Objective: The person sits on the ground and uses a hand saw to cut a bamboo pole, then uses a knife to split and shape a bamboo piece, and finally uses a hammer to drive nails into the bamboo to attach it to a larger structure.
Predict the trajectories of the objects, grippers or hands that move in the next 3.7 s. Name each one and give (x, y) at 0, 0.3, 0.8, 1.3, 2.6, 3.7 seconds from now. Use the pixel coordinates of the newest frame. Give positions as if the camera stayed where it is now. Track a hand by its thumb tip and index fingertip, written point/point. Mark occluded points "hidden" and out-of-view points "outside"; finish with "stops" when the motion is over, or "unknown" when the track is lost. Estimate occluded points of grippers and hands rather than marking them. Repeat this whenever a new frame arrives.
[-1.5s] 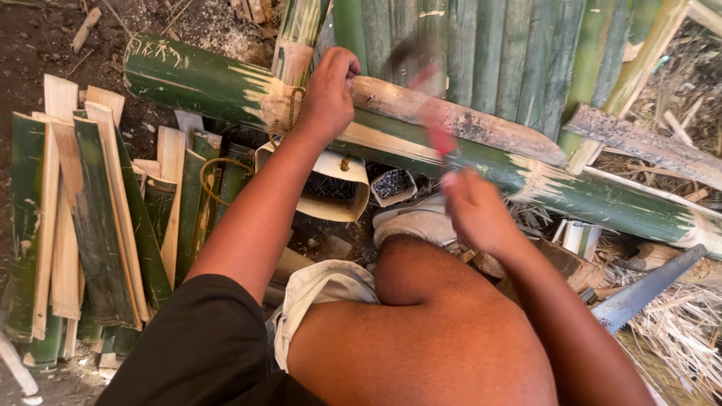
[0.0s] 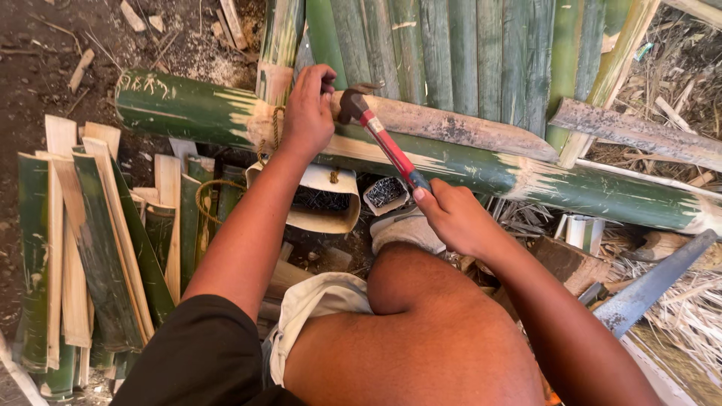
claw hammer with red handle: (386, 143) (400, 149) (475, 214) (492, 155) (499, 145) (496, 137)
left hand: (326, 94)/(334, 73) (332, 97)/(339, 74) (396, 194)/(396, 191) (425, 185)/(428, 177) (467, 107)/(473, 97) (459, 117)/(470, 81)
right hand: (418, 190)/(435, 207) (438, 201)/(451, 219) (476, 263)/(475, 271) (487, 210)/(493, 218) (491, 204)/(491, 212) (487, 197)/(489, 204)

